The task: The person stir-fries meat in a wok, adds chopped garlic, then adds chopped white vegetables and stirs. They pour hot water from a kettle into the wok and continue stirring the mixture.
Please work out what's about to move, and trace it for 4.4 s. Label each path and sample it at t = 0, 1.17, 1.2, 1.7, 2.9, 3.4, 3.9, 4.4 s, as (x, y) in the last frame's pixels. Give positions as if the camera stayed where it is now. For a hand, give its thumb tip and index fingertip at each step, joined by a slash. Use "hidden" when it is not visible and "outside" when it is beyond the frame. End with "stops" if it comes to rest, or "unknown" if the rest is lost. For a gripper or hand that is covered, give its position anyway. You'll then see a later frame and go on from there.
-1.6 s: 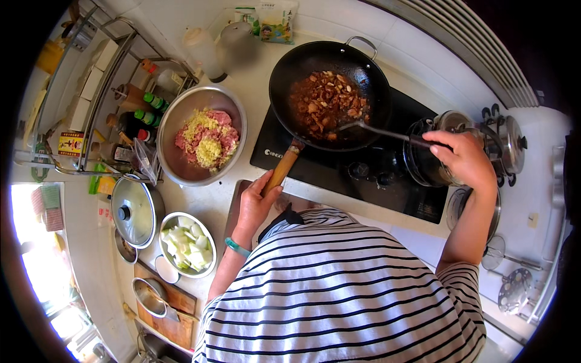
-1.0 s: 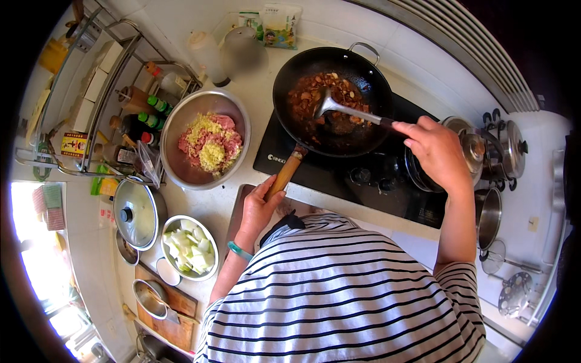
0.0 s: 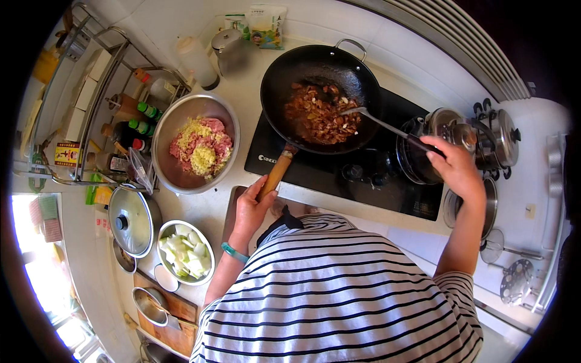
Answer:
metal spatula with black handle: (392, 129) (385, 133) (385, 134) (355, 91) (355, 88) (407, 134) (374, 100) (375, 124)
medium steel bowl: (185, 252) (185, 252) (185, 252) (186, 250) (184, 230) (202, 200) (218, 184) (210, 167)
left hand: (275, 195)/(266, 178) (219, 243)/(231, 237) (216, 248)/(228, 241) (208, 258)/(209, 251) (208, 259)/(204, 247) (216, 240)/(215, 226) (225, 229)/(225, 213) (215, 213)/(217, 199)
right hand: (430, 156)/(426, 142) (430, 148)/(420, 133) (430, 148)/(420, 134) (386, 111)/(381, 99) (387, 113)/(384, 98) (440, 156)/(435, 141) (402, 126)/(399, 113) (407, 154)/(402, 138)

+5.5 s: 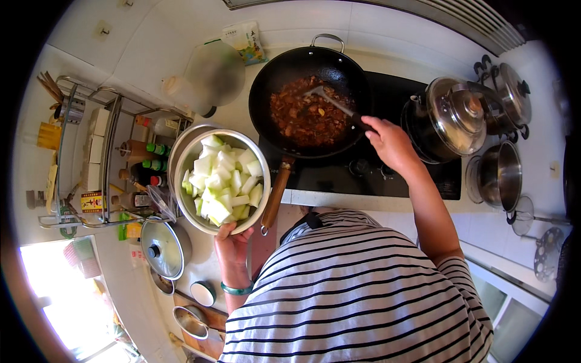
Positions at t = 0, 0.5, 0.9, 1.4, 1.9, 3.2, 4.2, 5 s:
metal spatula with black handle: (341, 108) (361, 118) (365, 108) (368, 107) (369, 106) hidden (363, 112) (376, 78)
medium steel bowl: (222, 181) (222, 182) (238, 126) (267, 76) (275, 61) (278, 129) (217, 261) (212, 266)
left hand: (230, 223)/(232, 209) (230, 223)/(233, 209) (232, 165)/(231, 153) (245, 99)/(233, 84) (249, 94)/(224, 61) (285, 168)/(272, 152) (235, 271)/(238, 267) (289, 200)/(271, 182)
right hand: (369, 134)/(366, 120) (393, 144)/(388, 130) (399, 140)/(394, 123) (393, 140)/(391, 126) (393, 141)/(392, 126) (294, 125)/(278, 112) (385, 144)/(379, 116) (413, 90)/(405, 83)

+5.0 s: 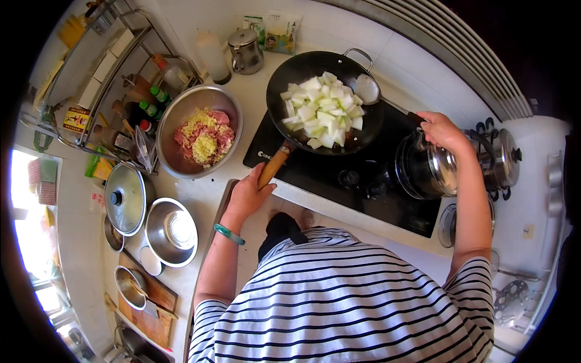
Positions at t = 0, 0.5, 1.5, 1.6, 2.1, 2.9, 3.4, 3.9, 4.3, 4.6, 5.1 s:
metal spatula with black handle: (394, 104) (365, 123) (387, 140) (387, 156) (351, 143) (385, 112) (366, 125) (376, 90) (334, 102) (364, 119) (387, 159)
right hand: (423, 125)/(417, 117) (383, 133)/(376, 133) (423, 191)/(420, 161) (425, 202)/(420, 172) (381, 182)/(374, 157) (405, 137)/(403, 130) (387, 150)/(383, 136) (400, 119)/(400, 108) (370, 130)/(359, 110) (408, 157)/(396, 133) (425, 195)/(416, 170)

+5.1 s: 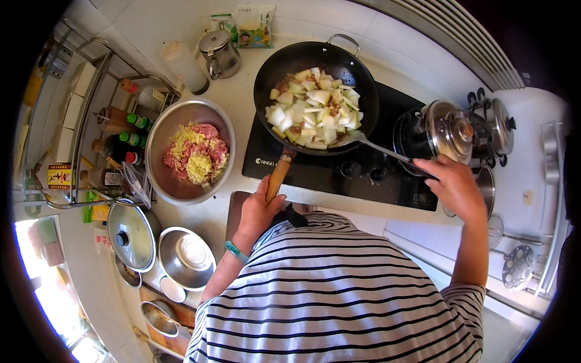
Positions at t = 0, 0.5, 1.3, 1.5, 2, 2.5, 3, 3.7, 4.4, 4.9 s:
metal spatula with black handle: (390, 152) (356, 118) (371, 101) (349, 106) (362, 123) (335, 153) (338, 123) (338, 97) (392, 95) (352, 106)
right hand: (431, 184)/(420, 162) (387, 152)/(381, 133) (387, 113)/(382, 108) (373, 118)/(366, 114) (400, 157)/(392, 135) (373, 191)/(366, 166) (368, 159)/(362, 137) (363, 135)/(362, 115) (423, 131)/(421, 115) (375, 113)/(367, 111)

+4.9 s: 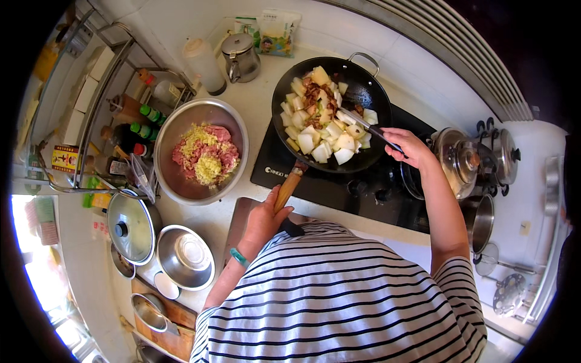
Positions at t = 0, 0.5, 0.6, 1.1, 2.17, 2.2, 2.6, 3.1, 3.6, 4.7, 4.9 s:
metal spatula with black handle: (366, 125) (378, 130) (394, 127) (352, 111) (375, 160) (373, 155) (392, 140) (377, 101) (395, 157) (411, 113) (391, 88)
right hand: (387, 135)/(380, 131) (419, 161)/(413, 140) (425, 153)/(420, 135) (382, 134)/(374, 116) (409, 197)/(402, 176) (405, 193)/(398, 172) (425, 177)/(421, 154) (403, 132)/(400, 114) (425, 194)/(424, 173) (443, 143)/(437, 128) (421, 108)/(415, 101)

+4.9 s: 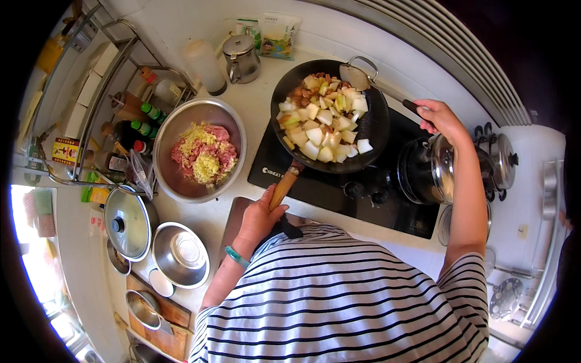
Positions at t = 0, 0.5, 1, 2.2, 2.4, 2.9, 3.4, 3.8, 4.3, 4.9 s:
metal spatula with black handle: (389, 92) (355, 100) (402, 144) (355, 117) (358, 125) (376, 132) (365, 143) (330, 149) (355, 111) (404, 168)
left hand: (286, 208)/(272, 184) (287, 207)/(273, 184) (288, 206)/(274, 184) (262, 172)/(259, 168) (262, 171)/(262, 165) (278, 147)/(274, 138) (249, 174)/(257, 165) (284, 202)/(278, 197) stops
right hand: (418, 112)/(413, 105) (393, 116)/(378, 99) (450, 184)/(441, 160) (397, 153)/(388, 132) (402, 160)/(395, 140) (412, 169)/(408, 148) (419, 185)/(409, 165) (392, 163)/(373, 156) (391, 136)/(383, 119) (442, 208)/(439, 186)

